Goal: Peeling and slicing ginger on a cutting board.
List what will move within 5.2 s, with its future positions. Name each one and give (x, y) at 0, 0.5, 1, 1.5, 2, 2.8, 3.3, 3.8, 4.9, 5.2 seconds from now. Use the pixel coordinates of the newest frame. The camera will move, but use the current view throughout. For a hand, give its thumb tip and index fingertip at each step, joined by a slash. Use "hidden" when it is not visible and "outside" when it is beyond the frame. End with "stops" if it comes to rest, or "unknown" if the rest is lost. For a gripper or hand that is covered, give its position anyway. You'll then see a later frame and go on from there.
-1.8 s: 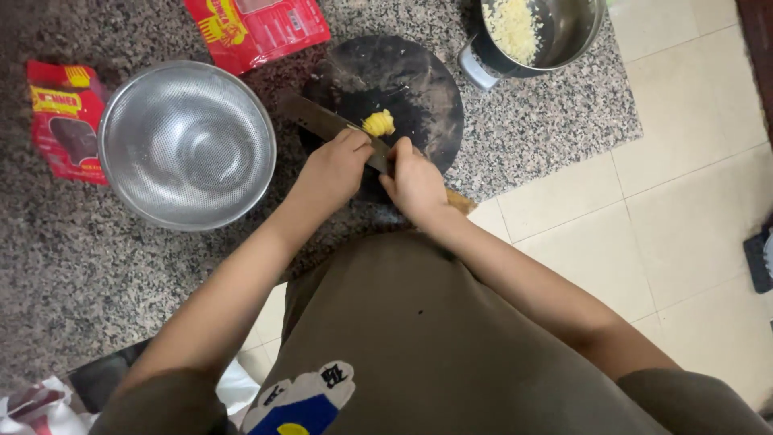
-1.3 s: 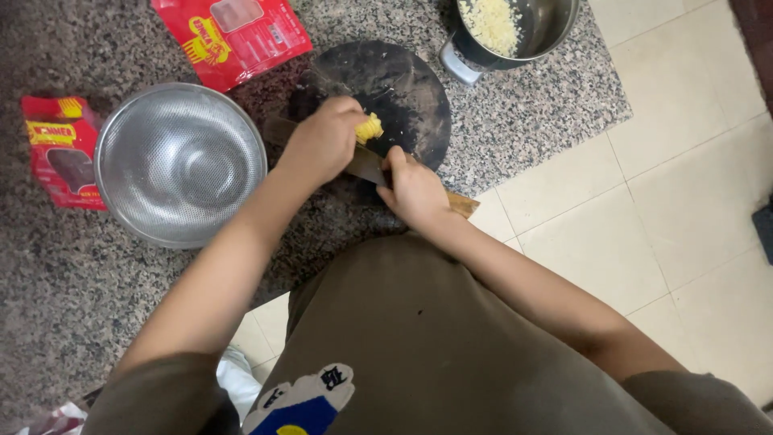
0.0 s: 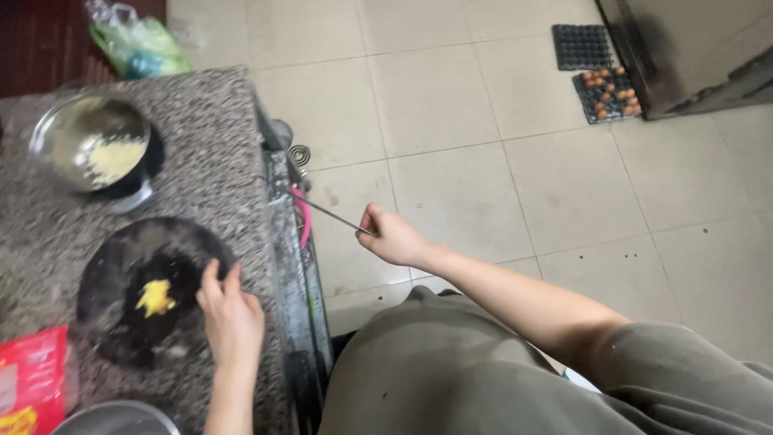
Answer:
long knife with wooden handle: (356, 227) (652, 194) (758, 269) outside (679, 284) (330, 209) (314, 229) (295, 199) (293, 145) (316, 164)
left hand: (246, 295)/(237, 268) (558, 195)/(568, 174) (700, 152)/(723, 144) outside (762, 161)/outside (478, 242)/(472, 275) (417, 325)/(388, 351) (321, 277)/(313, 281) (224, 253)/(211, 247) (204, 339)/(200, 331)
right hand: (359, 236)/(367, 230) (650, 206)/(657, 209) (749, 268)/(754, 281) outside (676, 274)/(669, 284) (344, 205)/(329, 199) (334, 229)/(323, 216) (318, 206)/(311, 193) (311, 165)/(313, 151) (330, 180)/(332, 166)

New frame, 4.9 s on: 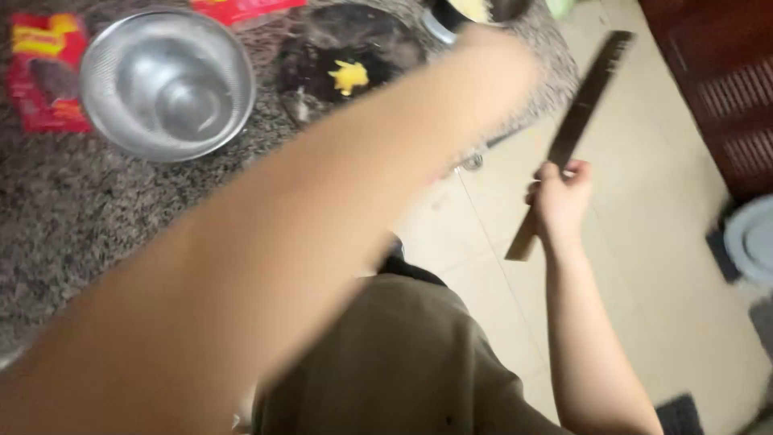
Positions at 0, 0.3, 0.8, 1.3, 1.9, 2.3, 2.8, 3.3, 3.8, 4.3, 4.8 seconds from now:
long knife with wooden handle: (565, 143) (545, 171) (458, 103) (398, 68) (367, 56) (362, 62) (365, 68) (360, 62) stops
yellow peeled ginger slices: (349, 77) (349, 77) (349, 77) (366, 72) (365, 68) (364, 65) (365, 69) (363, 62) stops
left hand: (468, 100)/(469, 85) (353, 104)/(360, 98) (355, 93)/(353, 82) (363, 68)/(363, 63) (361, 69)/(360, 70) (358, 68)/(358, 68) stops
right hand: (546, 166)/(562, 164) (530, 190)/(546, 188) (465, 124)/(465, 114) (407, 85)/(406, 75) (383, 86)/(383, 80) (386, 94)/(387, 88) (385, 99)/(386, 92) (380, 89)/(380, 82) (380, 87)/(378, 75) stops

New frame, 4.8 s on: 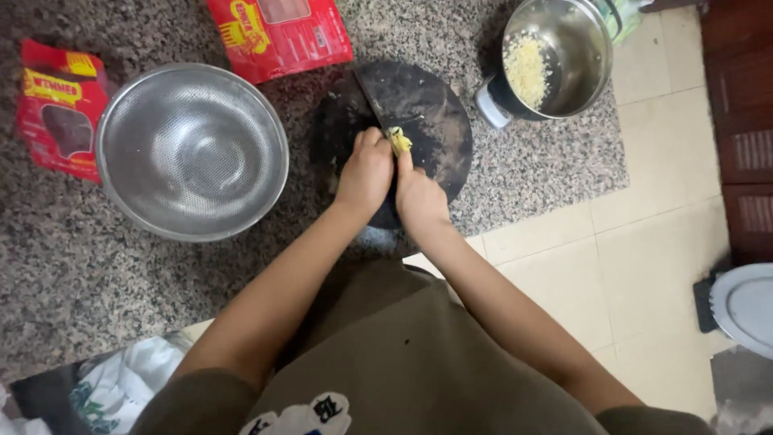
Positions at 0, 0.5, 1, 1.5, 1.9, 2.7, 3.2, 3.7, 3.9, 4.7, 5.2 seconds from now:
long knife with wooden handle: (391, 140) (393, 146) (391, 143) (392, 142) (392, 140) (389, 141) (390, 141) (395, 147) (402, 154) (449, 173) (417, 161)
left hand: (387, 157)/(387, 158) (386, 167)/(386, 165) (390, 167)/(385, 165) (389, 162)/(385, 160) (391, 166)/(386, 164) (393, 168)/(388, 162) (377, 156)/(375, 157) (362, 174)/(367, 165) (339, 194)/(344, 178) (369, 173)/(366, 163) (386, 179)/(383, 155)
right hand: (408, 178)/(409, 157) (407, 180)/(408, 165) (405, 182)/(406, 157) (409, 186)/(410, 159) (406, 179)/(408, 162) (403, 177)/(403, 159) (405, 163)/(406, 151) (403, 171)/(412, 160) (405, 172)/(415, 159) (448, 191)/(456, 185) (419, 182)/(429, 178)

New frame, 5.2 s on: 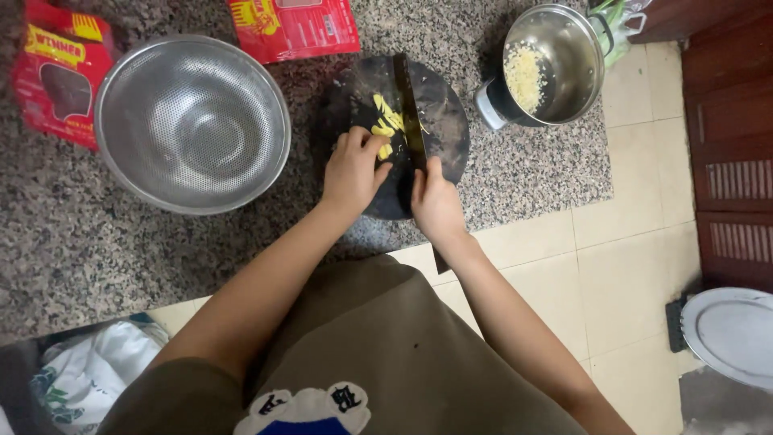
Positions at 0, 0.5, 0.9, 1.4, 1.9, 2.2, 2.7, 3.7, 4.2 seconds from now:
long knife with wooden handle: (417, 151) (416, 141) (400, 126) (394, 122) (390, 126) (384, 118) (385, 124) (381, 124) (387, 135)
yellow peeled ginger slices: (389, 126) (387, 119) (400, 122) (402, 119) (401, 121) (400, 114) (401, 119) (400, 121) (392, 125)
left hand: (386, 167)/(385, 142) (377, 134)/(371, 124) (380, 126)/(378, 126) (380, 125)/(379, 126) (377, 124)/(376, 125) (378, 127)/(377, 125) (376, 130)/(374, 130) (373, 131)/(373, 131) (353, 139)/(354, 134)
right hand: (418, 172)/(427, 169) (418, 162)/(426, 159) (408, 158)/(417, 155) (409, 156)/(411, 142) (404, 161)/(407, 137) (402, 153)/(403, 131) (401, 158)/(404, 141) (397, 160)/(400, 150) (393, 152)/(402, 139)

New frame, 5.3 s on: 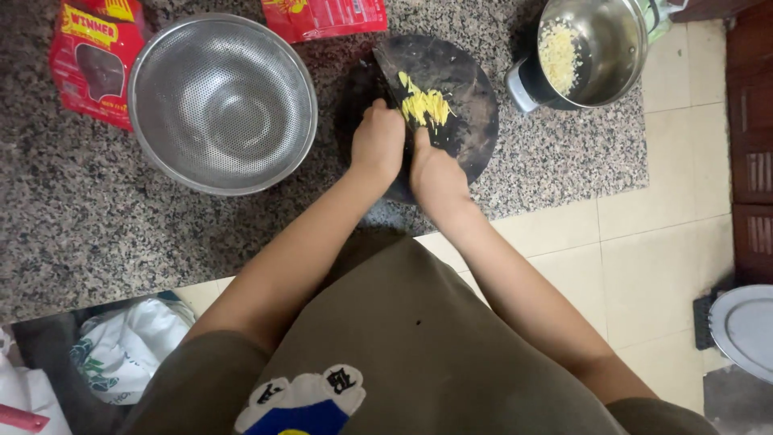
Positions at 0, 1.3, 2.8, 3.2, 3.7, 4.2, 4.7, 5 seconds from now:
long knife with wooden handle: (409, 124) (401, 122) (396, 122) (396, 122) (393, 121) (394, 133) (421, 132) (411, 139)
left hand: (392, 125)/(391, 127) (391, 125)/(389, 126) (391, 133)/(387, 133) (393, 133)/(390, 135) (386, 140)/(383, 139) (320, 153)/(325, 135) (350, 156)/(350, 142) (392, 157)/(397, 132)
right hand: (424, 155)/(424, 142) (413, 154)/(415, 146) (408, 154)/(409, 145) (408, 149)/(409, 142) (408, 153)/(410, 139) (401, 164)/(411, 160) (424, 154)/(433, 152) (416, 158)/(424, 156)

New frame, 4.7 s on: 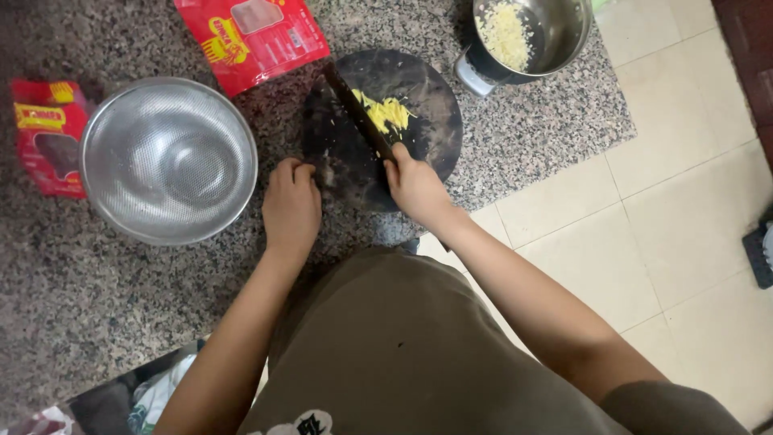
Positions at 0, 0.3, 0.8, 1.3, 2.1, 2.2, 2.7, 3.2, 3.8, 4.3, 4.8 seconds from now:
long knife with wooden handle: (378, 143) (372, 152) (400, 167) (422, 167) (471, 208) (464, 200) (458, 166) (469, 128) (503, 138) (490, 136) (479, 98)
yellow peeled ginger slices: (385, 114) (385, 114) (386, 116) (388, 113) (381, 122) (381, 122) (381, 120) (393, 120) (393, 127) (398, 117) (402, 108)
left hand: (314, 183)/(311, 169) (350, 174)/(348, 150) (401, 178)/(404, 154) (411, 167)/(424, 137) (345, 136)/(335, 119) (360, 146)/(336, 122) (385, 152)/(347, 108) (370, 91)/(356, 94) (368, 104)/(358, 103) (415, 124)/(379, 112) (414, 114)/(382, 109)
right hand: (387, 163)/(396, 158) (382, 168)/(389, 164) (407, 186)/(425, 167) (431, 196)/(446, 179) (472, 225)/(479, 219) (468, 222)/(473, 215) (465, 186)/(463, 163) (472, 142)/(466, 119) (506, 155)/(499, 134) (495, 153)/(487, 133) (489, 111)/(473, 98)

